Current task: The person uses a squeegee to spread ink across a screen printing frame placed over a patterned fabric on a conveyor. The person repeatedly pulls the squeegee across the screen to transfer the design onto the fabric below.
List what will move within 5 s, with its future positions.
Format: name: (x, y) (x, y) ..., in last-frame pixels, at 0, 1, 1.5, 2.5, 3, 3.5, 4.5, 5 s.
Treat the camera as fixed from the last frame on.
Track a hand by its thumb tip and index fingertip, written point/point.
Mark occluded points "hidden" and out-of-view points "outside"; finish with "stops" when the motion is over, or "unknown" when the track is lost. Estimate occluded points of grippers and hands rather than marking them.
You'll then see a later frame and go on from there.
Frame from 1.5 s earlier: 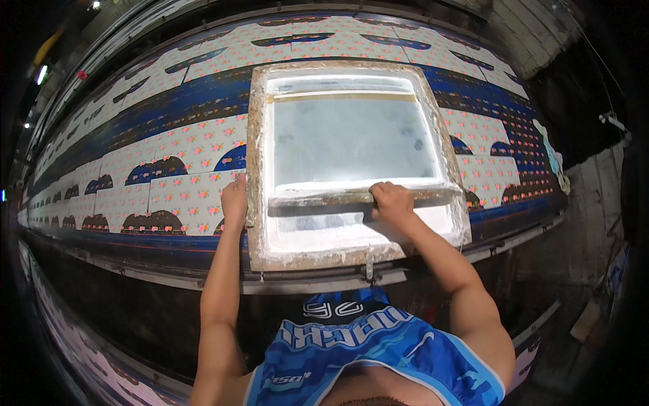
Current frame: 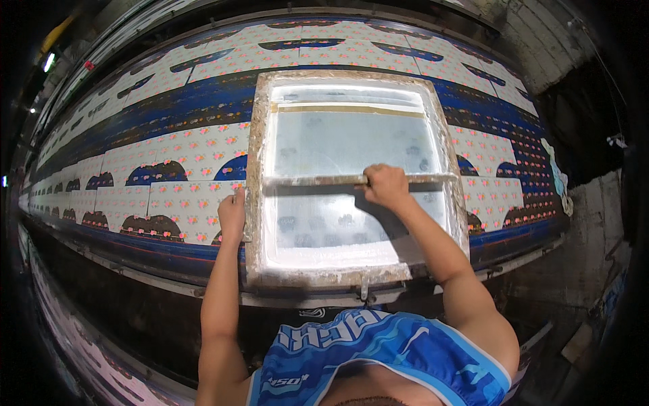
wooden screen printing frame: (353, 167) (362, 176) (362, 173) (471, 171) (508, 175) (518, 171) (519, 174) (510, 173)
long wooden squeegee: (357, 181) (363, 262) (361, 262) (479, 253) (513, 240) (525, 227) (524, 229) (531, 230)
left hand: (241, 190)/(241, 207) (235, 180)/(237, 198) (235, 182)/(238, 198) (337, 159)/(334, 170) (429, 156)/(421, 168) (463, 175)/(458, 188) (469, 180)/(460, 193) (473, 180)/(463, 193)
right hand: (360, 187)/(372, 181) (455, 212)/(464, 208) (451, 209)/(457, 214) (524, 197)/(527, 204) (541, 200)/(544, 207) (546, 193)/(548, 198) (544, 199)/(546, 203) (541, 229)/(541, 219)

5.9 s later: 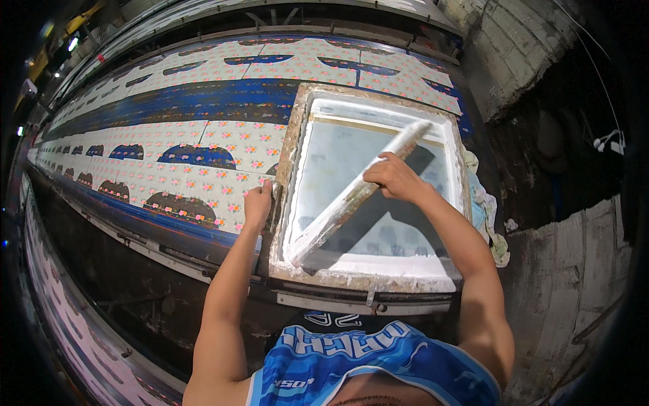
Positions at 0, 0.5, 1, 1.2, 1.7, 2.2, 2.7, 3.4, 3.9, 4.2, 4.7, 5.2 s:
wooden screen printing frame: (373, 183) (373, 180) (368, 179) (371, 180) (370, 180) (365, 181) (371, 186) (378, 191) (384, 190) (380, 187) (380, 186) (447, 186)
long wooden squeegee: (360, 191) (314, 167) (327, 184) (349, 185) (381, 145) (382, 120) (376, 158) (371, 272) (372, 269) (369, 270) (369, 270) (439, 271)
left hand: (269, 181)/(268, 199) (270, 185)/(268, 203) (267, 186)/(266, 202) (268, 184)/(266, 200) (268, 184)/(266, 201) (265, 186)/(263, 203) (265, 184)/(263, 202) (269, 176)/(267, 190) (263, 174)/(260, 190) (258, 178)/(256, 195) (252, 175)/(254, 184) (307, 174)/(309, 187)
right hand: (383, 186)/(372, 181) (320, 169)/(311, 169) (335, 177)/(327, 177) (359, 179)/(350, 178) (402, 144)/(392, 138) (391, 125)/(388, 121) (388, 161)/(385, 157) (382, 280)/(381, 271) (465, 243)/(469, 248) (456, 238)/(463, 248) (455, 234)/(462, 245) (507, 222)/(512, 233)

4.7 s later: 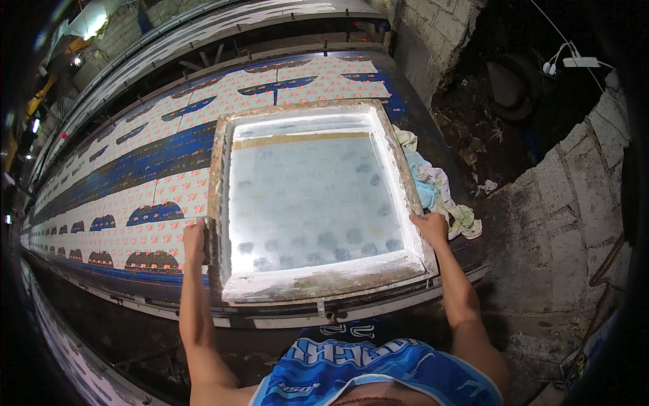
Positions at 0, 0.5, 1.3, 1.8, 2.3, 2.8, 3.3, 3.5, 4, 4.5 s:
wooden screen printing frame: (312, 195) (375, 174) (440, 162) (405, 136) (394, 86) (373, 66) (350, 63) (343, 69) (354, 100) (360, 126)
long wooden squeegee: (324, 279) (392, 262) (470, 228) (448, 190) (436, 129) (413, 97) (394, 82) (385, 79) (380, 88) (362, 105)
left hand: (200, 218)/(205, 226) (233, 207)/(241, 217) (335, 231)/(334, 238) (322, 220)/(327, 227) (334, 145)/(338, 152) (333, 119)/(336, 125) (345, 122)/(352, 127) (362, 133)/(366, 136) (422, 155)/(421, 151) (438, 161)/(437, 153)
right hand: (410, 217)/(424, 226) (466, 187)/(477, 196) (492, 155)/(499, 159) (459, 121)/(466, 123) (440, 78)/(449, 80) (410, 54)/(419, 55) (371, 42)/(378, 39) (350, 41)/(354, 37) (317, 64)/(314, 59) (285, 97)/(276, 95)

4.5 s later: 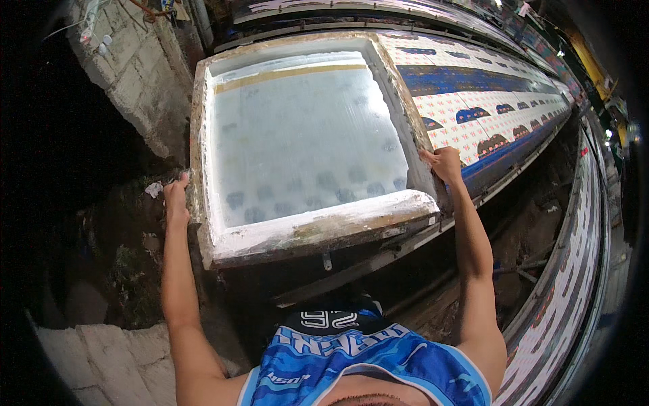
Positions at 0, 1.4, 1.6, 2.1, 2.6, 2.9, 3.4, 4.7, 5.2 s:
long wooden squeegee: (324, 227) (328, 226) (328, 229) (330, 218) (323, 204) (328, 214) (300, 136) (313, 171) (330, 218)
left hand: (185, 172)/(185, 190) (187, 185)/(189, 204) (189, 187)/(193, 204) (191, 184)/(194, 204) (195, 178)/(198, 198) (195, 178)/(199, 198) (192, 189)/(196, 206) (192, 192)/(195, 211) (192, 184)/(195, 201)
right hand: (420, 152)/(433, 161) (407, 152)/(422, 161) (406, 154)/(422, 163) (365, 226)/(353, 209) (334, 210)/(341, 198) (344, 220)/(346, 208) (313, 138)/(311, 131) (324, 167)/(326, 162) (332, 233)/(342, 210)

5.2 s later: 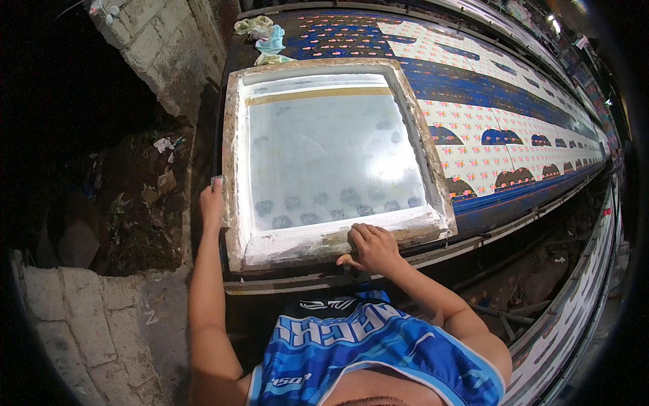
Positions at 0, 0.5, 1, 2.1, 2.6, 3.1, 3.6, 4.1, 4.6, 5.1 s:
left hand: (218, 179)/(219, 192) (217, 178)/(220, 191) (207, 173)/(207, 190) (219, 172)/(226, 179) (219, 175)/(225, 188) (219, 176)/(227, 188) (223, 175)/(228, 190) (227, 175)/(230, 189) (231, 173)/(235, 187) (233, 170)/(238, 182)
right hand: (342, 253)/(355, 233) (434, 178)/(447, 189) (433, 180)/(443, 189) (445, 182)/(459, 192) (443, 184)/(456, 194) (444, 189)/(457, 198) (445, 188)/(458, 196) (445, 192)/(461, 198) (372, 259)/(365, 240) (362, 240)/(364, 226)

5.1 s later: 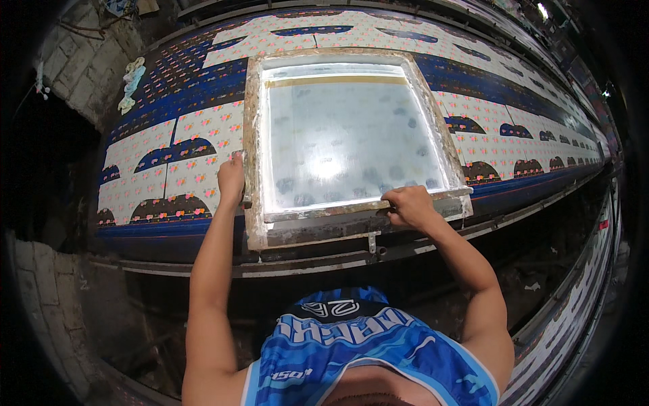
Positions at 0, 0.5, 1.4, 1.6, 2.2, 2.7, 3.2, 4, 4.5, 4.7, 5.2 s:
wooden screen printing frame: (350, 140) (345, 138) (342, 138) (343, 139) (349, 139) (352, 141) (361, 130) (488, 129) (499, 127) (503, 128) (508, 134)
long wooden squeegee: (367, 206) (355, 156) (337, 72) (342, 98) (365, 213) (364, 218) (368, 213) (497, 193) (508, 184) (513, 183) (516, 187)
left hand: (238, 154)/(241, 170) (236, 162)/(239, 178) (232, 171)/(233, 189) (234, 167)/(234, 185) (235, 158)/(236, 174) (234, 159)/(240, 171) (223, 139)/(231, 148) (400, 125)/(396, 135) (433, 121)/(432, 133) (446, 131)/(447, 150) (456, 139)/(456, 157)
right hand: (387, 215)/(388, 202) (372, 167)/(375, 156) (341, 80)/(350, 75) (356, 101)/(359, 97) (376, 226)/(381, 210) (455, 160)/(462, 164) (450, 163)/(459, 171) (530, 153)/(533, 160) (535, 151)/(537, 157) (535, 152)/(537, 157) (536, 159)/(537, 163)

